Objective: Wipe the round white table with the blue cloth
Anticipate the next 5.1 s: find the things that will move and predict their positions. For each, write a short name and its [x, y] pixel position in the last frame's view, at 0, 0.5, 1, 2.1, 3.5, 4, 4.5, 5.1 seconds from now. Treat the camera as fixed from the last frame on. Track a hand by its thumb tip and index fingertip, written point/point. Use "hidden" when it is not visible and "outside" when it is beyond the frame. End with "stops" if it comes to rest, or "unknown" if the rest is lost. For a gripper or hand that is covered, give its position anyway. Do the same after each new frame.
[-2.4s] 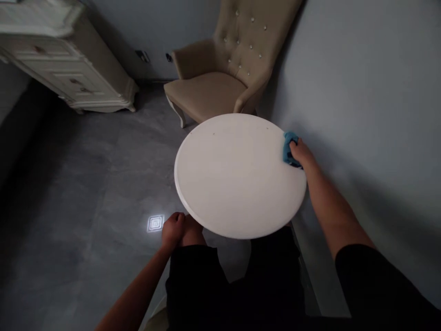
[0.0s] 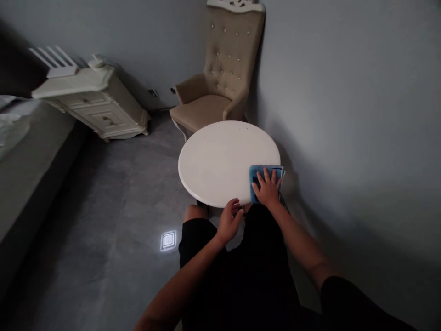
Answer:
blue patterned cloth: [265, 181] [268, 147] [218, 126] [269, 163] [239, 190] [267, 145] [213, 128] [203, 189]
left hand: [243, 208]/[238, 199] [192, 208]/[193, 206] [187, 203]/[188, 202] [187, 203]/[187, 203] [185, 204]/[187, 206] [185, 203]/[188, 206] [182, 204]/[186, 205] [181, 207]/[185, 209]
right hand: [253, 182]/[255, 172] [261, 140]/[271, 135] [203, 122]/[209, 120] [262, 160]/[269, 151] [231, 208]/[221, 195] [263, 139]/[269, 134] [201, 126]/[204, 122] [195, 205]/[185, 201]

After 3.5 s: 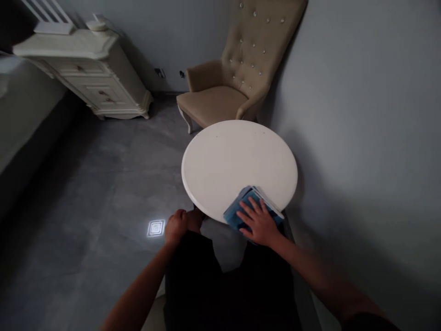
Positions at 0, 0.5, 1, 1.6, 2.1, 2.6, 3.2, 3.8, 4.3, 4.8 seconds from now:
blue patterned cloth: [252, 211] [286, 158] [226, 128] [210, 201] [281, 199] [283, 147] [195, 145] [227, 213] [286, 185] [269, 134]
right hand: [241, 230]/[231, 214] [283, 151]/[290, 145] [214, 124]/[217, 118] [199, 220]/[186, 214] [277, 201]/[283, 187] [280, 137]/[283, 140] [181, 145]/[185, 142] [219, 230]/[208, 225] [287, 182]/[291, 171] [261, 123]/[266, 125]

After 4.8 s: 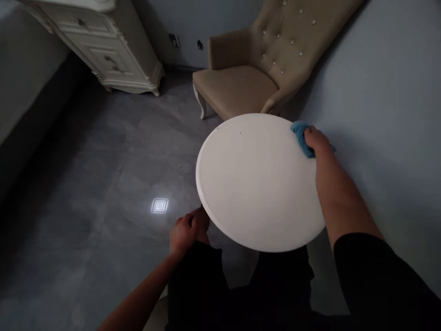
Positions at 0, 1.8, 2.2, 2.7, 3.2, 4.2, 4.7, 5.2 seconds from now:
blue patterned cloth: [307, 139] [273, 309] [285, 302] [406, 279] [328, 208] [254, 123] [267, 136] [289, 129]
left hand: [194, 218]/[195, 216] [244, 304]/[240, 261] outside/[256, 275] [264, 305]/[247, 244] [214, 250]/[211, 232] [195, 221]/[198, 220] [196, 225]/[198, 223] [194, 223]/[198, 220]
right hand: [301, 123]/[304, 126] [317, 323]/[287, 269] [322, 303]/[300, 267] [440, 300]/[430, 258] [319, 214]/[326, 200] [235, 123]/[246, 113] [254, 135]/[260, 125] [277, 122]/[286, 119]

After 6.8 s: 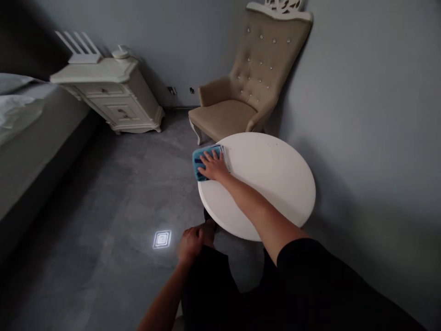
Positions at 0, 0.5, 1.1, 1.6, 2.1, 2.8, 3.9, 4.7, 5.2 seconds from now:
blue patterned cloth: [209, 163] [300, 167] [204, 185] [306, 177] [208, 204] [285, 194] [248, 216] [304, 177] [253, 136]
right hand: [200, 167]/[202, 155] [295, 165]/[301, 158] [193, 195]/[190, 179] [298, 176]/[305, 168] [193, 217]/[193, 198] [270, 197]/[275, 185] [233, 229]/[232, 209] [295, 173]/[304, 165] [241, 128]/[251, 132]

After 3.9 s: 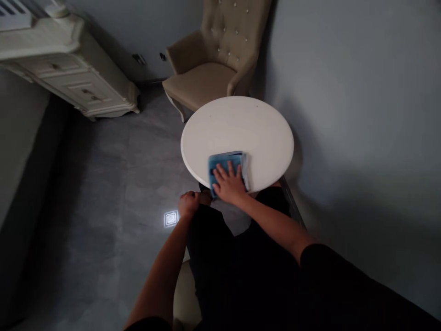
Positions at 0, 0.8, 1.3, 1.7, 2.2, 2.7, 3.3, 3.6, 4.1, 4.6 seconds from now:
blue patterned cloth: [228, 174] [282, 134] [230, 99] [185, 134] [250, 183] [280, 126] [203, 110] [187, 147] [265, 174] [271, 116]
right hand: [215, 185]/[214, 170] [273, 132]/[282, 123] [217, 91]/[229, 96] [171, 143]/[175, 138] [244, 196]/[237, 180] [273, 119]/[284, 114] [189, 110]/[196, 105] [176, 158]/[175, 147] [256, 183]/[253, 167] [263, 113]/[273, 106]

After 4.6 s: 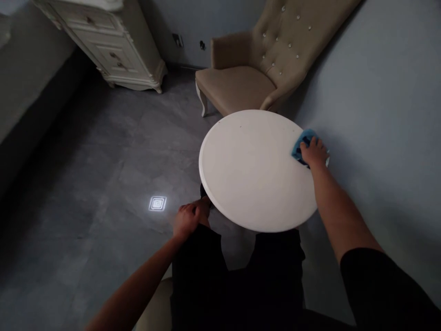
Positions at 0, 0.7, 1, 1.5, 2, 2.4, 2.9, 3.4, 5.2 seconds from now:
blue patterned cloth: [307, 148] [206, 142] [228, 210] [317, 188] [274, 119] [206, 142] [267, 222] [311, 153] [313, 150]
right hand: [301, 142]/[313, 138] [190, 148]/[193, 142] [220, 230]/[209, 214] [307, 184]/[315, 174] [264, 112]/[273, 111] [189, 146]/[193, 144] [258, 237]/[250, 217] [306, 148]/[316, 142] [311, 144]/[318, 141]

